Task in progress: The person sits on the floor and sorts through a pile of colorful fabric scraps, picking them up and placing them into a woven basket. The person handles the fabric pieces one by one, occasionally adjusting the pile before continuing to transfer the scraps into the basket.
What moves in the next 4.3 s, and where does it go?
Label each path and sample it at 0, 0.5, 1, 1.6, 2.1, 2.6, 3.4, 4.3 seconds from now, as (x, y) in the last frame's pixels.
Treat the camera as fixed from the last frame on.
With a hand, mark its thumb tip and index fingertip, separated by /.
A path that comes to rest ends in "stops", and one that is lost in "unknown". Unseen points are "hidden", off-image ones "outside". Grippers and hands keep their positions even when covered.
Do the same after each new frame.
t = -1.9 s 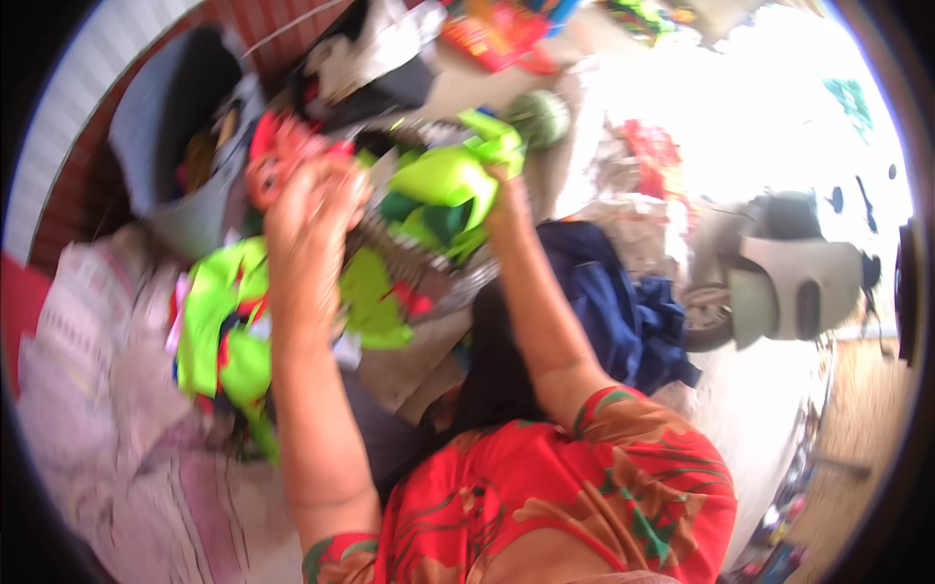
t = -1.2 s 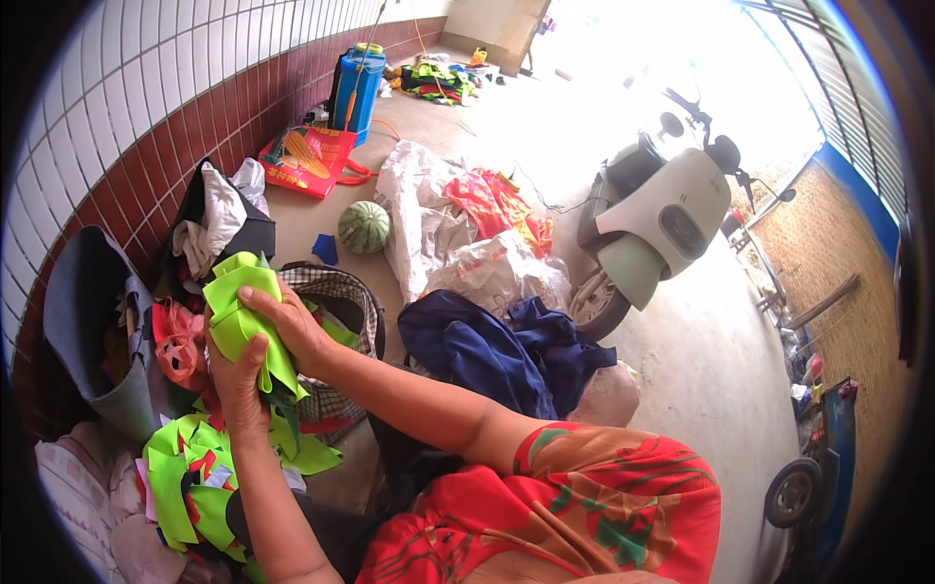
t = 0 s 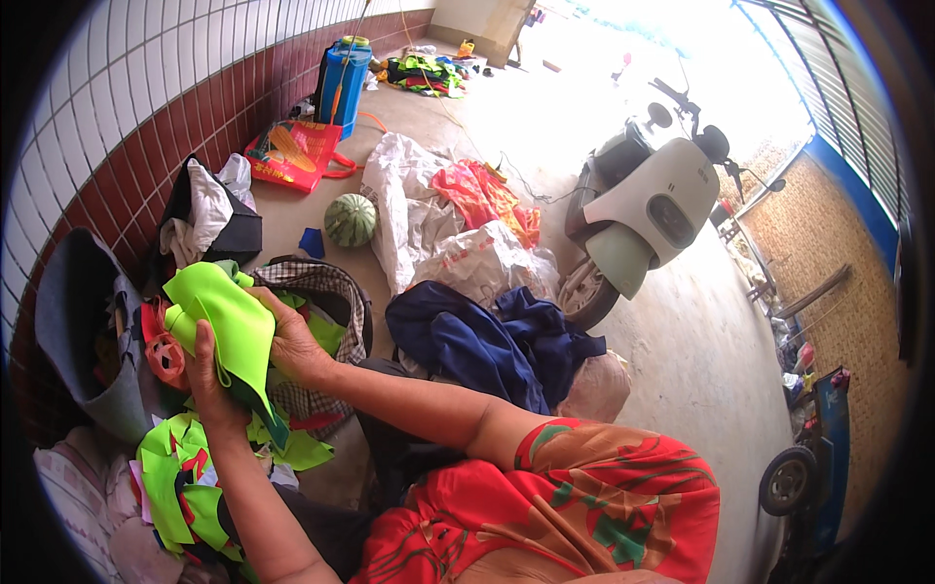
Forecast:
bunch of lime, dark green, navy and gray fabric scraps: (226, 333) (226, 323) (227, 335) (226, 323) (226, 310) (212, 337) (184, 365) (205, 341)
left hand: (193, 328)/(215, 303) (223, 334)/(212, 309) (196, 333)/(202, 312) (190, 330)/(192, 307) (226, 331)/(207, 304) (189, 337)/(181, 331) (147, 354)/(151, 343) (210, 339)/(201, 323)
right hand: (236, 331)/(233, 296) (242, 332)/(240, 310) (247, 338)/(240, 310) (256, 373)/(240, 323) (245, 350)/(236, 297) (245, 310)/(235, 292) (272, 311)/(260, 304) (230, 388)/(218, 347)

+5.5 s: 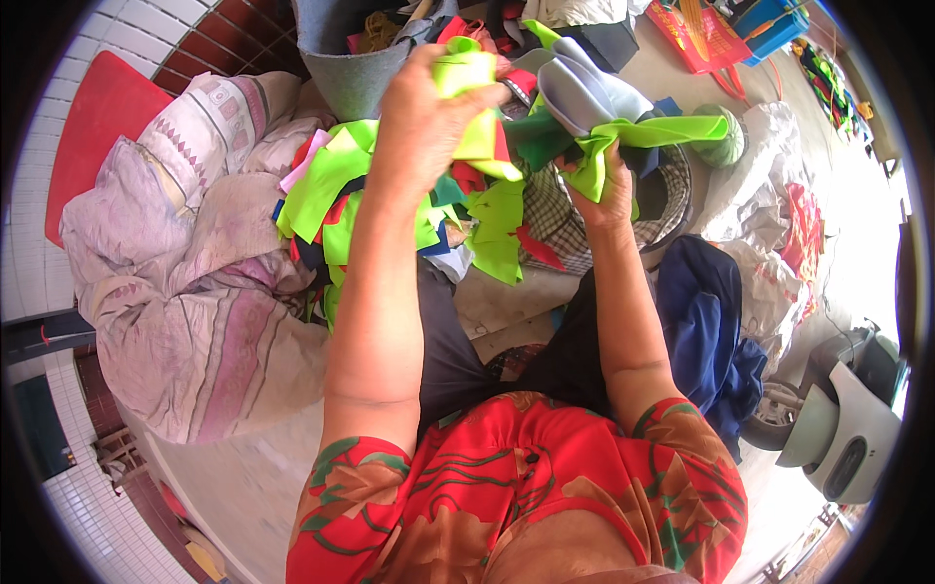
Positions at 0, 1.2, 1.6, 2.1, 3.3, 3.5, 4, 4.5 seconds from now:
bunch of lime, dark green, navy and gray fabric scraps: (526, 124) (427, 102) (514, 128) (490, 141) (488, 114) (484, 117) (530, 148) (560, 127)
left hand: (505, 90)/(470, 53) (353, 33)/(347, 32) (506, 76)/(491, 65) (491, 87)/(477, 67) (410, 29)/(456, 32) (417, 34)/(456, 36) (501, 66)/(503, 85) (568, 174)/(543, 131)
right hand: (616, 139)/(593, 121) (609, 136)/(595, 115) (599, 149)/(567, 115) (601, 136)/(570, 115) (613, 146)/(586, 124) (611, 145)/(581, 124) (573, 145)/(543, 125) (520, 174)/(523, 151)

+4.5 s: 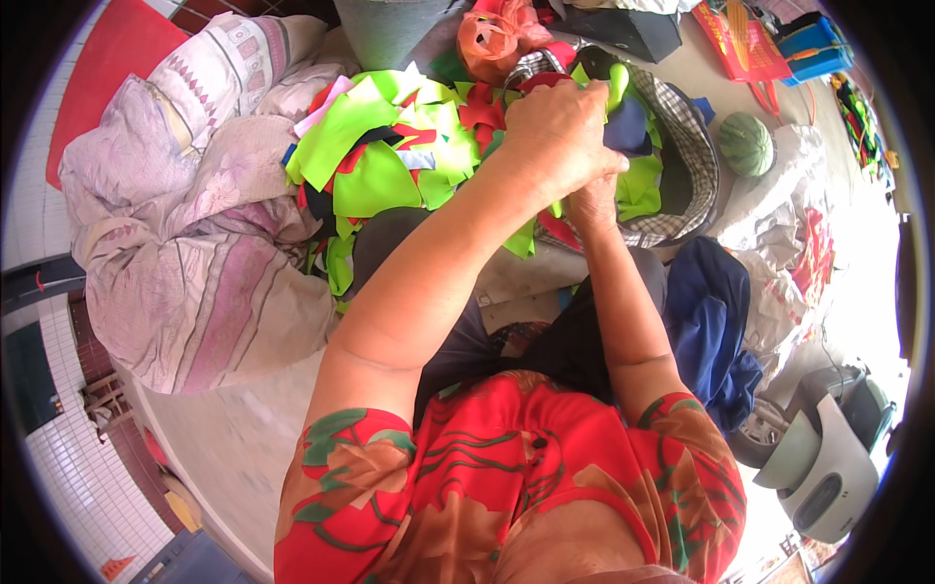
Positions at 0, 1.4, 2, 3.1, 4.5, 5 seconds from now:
bunch of lime, dark green, navy and gray fabric scraps: (602, 105) (379, 132) stops
bunch of mostly lime green fabric scraps: hidden (632, 177) (625, 170) (666, 160) (674, 198) (675, 199)
left hand: (608, 153)/(587, 105) (528, 65)/(514, 34) (586, 198)/(589, 160) (593, 201)/(598, 155) (595, 207)/(607, 164) (591, 204)/(605, 163)
right hand: (555, 145)/(560, 123) (649, 126)/(648, 119) (582, 168)/(568, 146) (664, 178)/(676, 156) (667, 208)/(680, 194) (667, 210)/(681, 197)

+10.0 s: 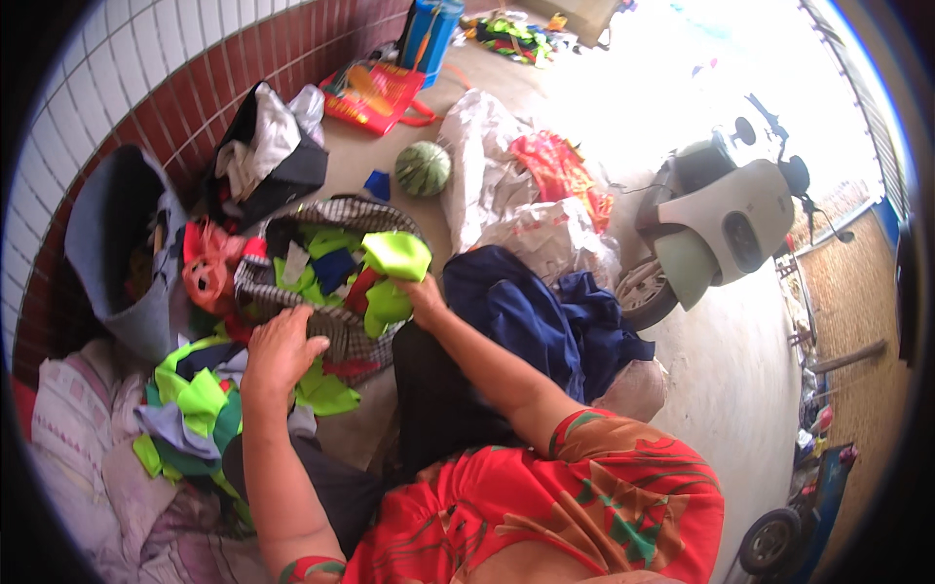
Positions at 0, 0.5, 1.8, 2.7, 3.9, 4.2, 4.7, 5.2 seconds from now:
bunch of mostly lime green fabric scraps: (394, 270) (375, 257) (338, 260) (330, 271) (325, 284) (329, 287) (317, 307) (317, 321)
navy and lime fabric scraps: hidden hidden hidden (281, 271) (187, 324) (188, 373) (197, 415) (197, 415)
red and pale gray fabric scraps: hidden (352, 258) (290, 273) (316, 317) (314, 302) (314, 305) (289, 336) (273, 322)
royal blue fabric scrap: hidden hidden hidden hidden (332, 253) (328, 252) (299, 277) (302, 266)
left hand: (321, 343)/(306, 312) (321, 342)/(305, 314) (267, 258)/(276, 252) (302, 281)/(298, 275) (189, 297)/(174, 261) (155, 359)/(142, 335) (280, 307)/(274, 291) (258, 300)/(262, 295)
right hand: (392, 279)/(391, 267) (395, 238)/(384, 230) (368, 229)/(350, 226) (316, 303)/(307, 282) (335, 280)/(313, 268) (326, 286)/(310, 269) (310, 307)/(298, 294) (317, 282)/(292, 289)

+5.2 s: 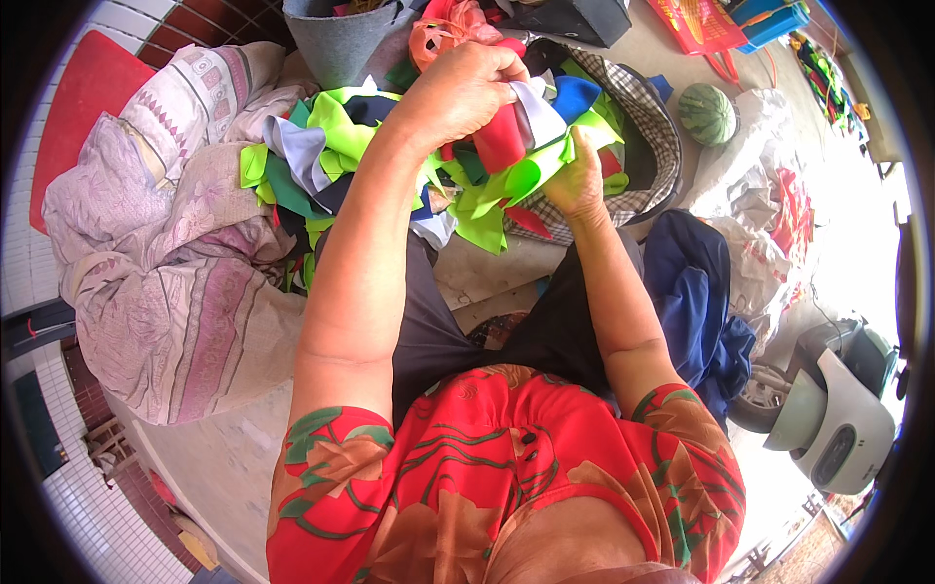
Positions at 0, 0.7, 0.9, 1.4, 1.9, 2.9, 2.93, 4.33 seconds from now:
bunch of mostly lime green fabric scraps: (548, 158) (569, 142) (568, 142) (555, 148) (558, 150) (551, 151) stops
red and pale gray fabric scraps: (514, 124) (466, 56) (456, 76) (433, 85) (456, 99) (483, 143) (476, 138) (429, 177)
royal blue fabric scrap: (574, 98) (590, 108) (592, 108) (574, 109) (576, 107) (527, 121) (525, 113) (423, 141)
left hand: (516, 92)/(523, 89) (433, 4)/(431, 17) (439, 6)/(438, 18) (412, 3)/(422, 3) (462, 41)/(464, 38) (524, 100)/(501, 103) (511, 92)/(488, 95) (452, 114)/(450, 73)
right hand: (579, 125)/(544, 109) (609, 120)/(587, 106) (614, 124)/(586, 110) (594, 126)/(566, 111) (596, 129)/(565, 117) (560, 136)/(541, 118) (564, 133)/(544, 116) (606, 128)/(585, 124)

